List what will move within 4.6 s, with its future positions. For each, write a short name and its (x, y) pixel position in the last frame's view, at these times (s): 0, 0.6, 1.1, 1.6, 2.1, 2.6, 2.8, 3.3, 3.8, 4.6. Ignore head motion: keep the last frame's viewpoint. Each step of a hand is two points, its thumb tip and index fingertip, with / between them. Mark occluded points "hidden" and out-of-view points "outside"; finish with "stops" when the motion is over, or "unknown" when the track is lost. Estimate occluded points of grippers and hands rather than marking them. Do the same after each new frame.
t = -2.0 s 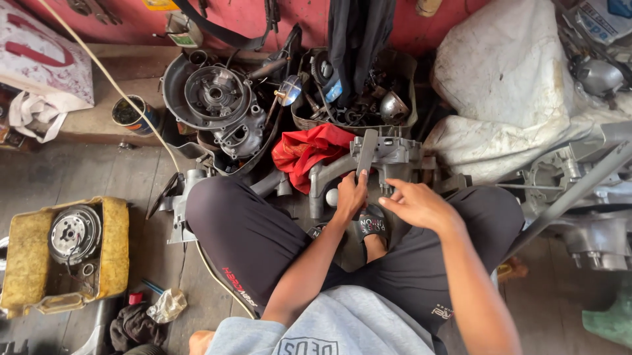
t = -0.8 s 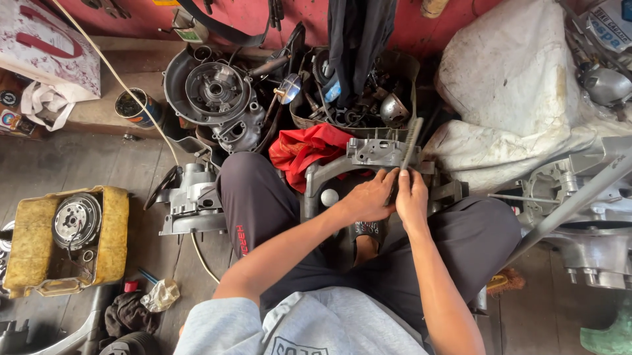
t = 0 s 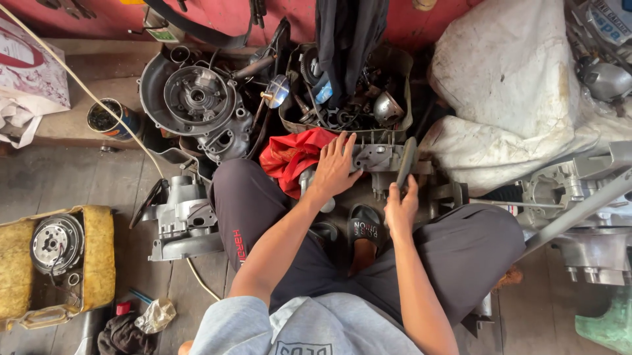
flat metal hand file: (405, 168) (394, 163) (394, 179) (397, 172) (403, 170) (400, 171) (402, 167) (402, 165) (394, 166) (392, 169)
right hand: (395, 185)/(409, 178) (391, 183)/(398, 173) (392, 184)/(404, 173) (393, 181)/(402, 170) (395, 181)/(405, 168) (390, 182)/(399, 169) (393, 180)/(402, 170) (397, 177)/(405, 167) (383, 181)/(396, 168) (385, 184)/(395, 173)

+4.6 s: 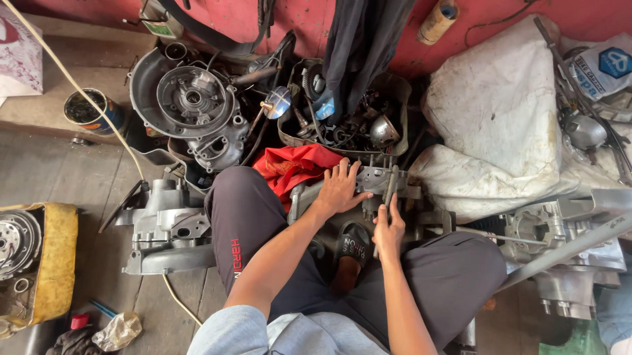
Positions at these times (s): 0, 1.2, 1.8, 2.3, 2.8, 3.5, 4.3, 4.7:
flat metal hand file: (390, 193) (397, 188) (394, 187) (395, 186) (393, 188) (393, 191) (400, 178) (396, 184)
right hand: (383, 208)/(392, 198) (391, 202)/(401, 194) (388, 204)/(398, 194) (387, 206)/(398, 194) (387, 205)/(396, 194) (386, 206)/(396, 195) (393, 191)/(402, 185) (388, 199)/(399, 189)

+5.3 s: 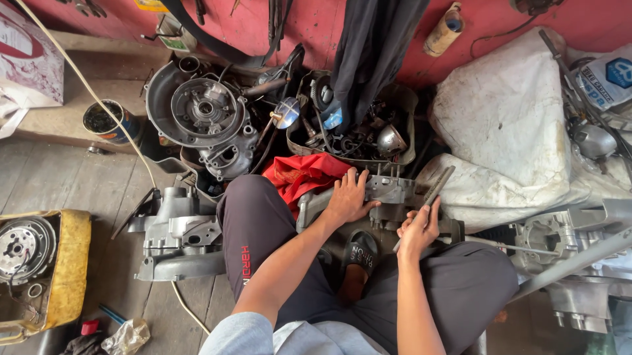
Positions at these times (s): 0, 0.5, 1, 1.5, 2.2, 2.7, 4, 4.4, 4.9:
flat metal hand file: (433, 194) (409, 189) (402, 192) (410, 184) (399, 198) (403, 178) (403, 193) (405, 191) (408, 192)
right hand: (426, 208)/(438, 198) (402, 203)/(409, 196) (396, 207)/(403, 197) (405, 195)/(413, 188) (394, 213)/(401, 203) (399, 194)/(406, 183) (398, 207)/(406, 197) (400, 205)/(407, 196) (403, 203)/(410, 196)

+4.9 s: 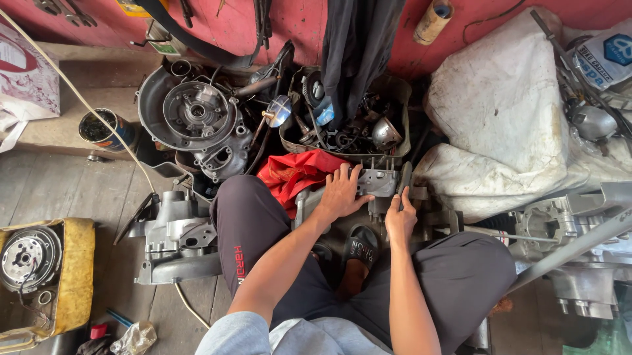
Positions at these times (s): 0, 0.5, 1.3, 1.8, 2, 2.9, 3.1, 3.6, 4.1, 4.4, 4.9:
flat metal hand file: (404, 184) (397, 184) (400, 171) (397, 185) (395, 188) (397, 172) (397, 177) (396, 198) (397, 171) (398, 174) (397, 194)
right hand: (399, 196)/(406, 188) (391, 200)/(399, 192) (394, 189)/(401, 178) (389, 200)/(397, 189) (390, 205)/(398, 194) (392, 190)/(400, 178) (392, 193)/(399, 182) (393, 210)/(400, 196) (391, 188)/(399, 176) (394, 191)/(401, 178) (391, 210)/(398, 196)

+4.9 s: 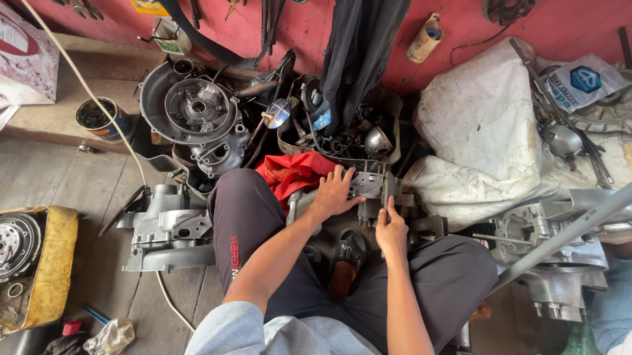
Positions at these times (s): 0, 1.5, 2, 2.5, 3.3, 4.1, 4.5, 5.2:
flat metal hand file: (388, 196) (389, 186) stops
right hand: (382, 210)/(389, 198) (381, 202)/(391, 191) (387, 197)/(396, 188) (385, 200)/(394, 190) stops

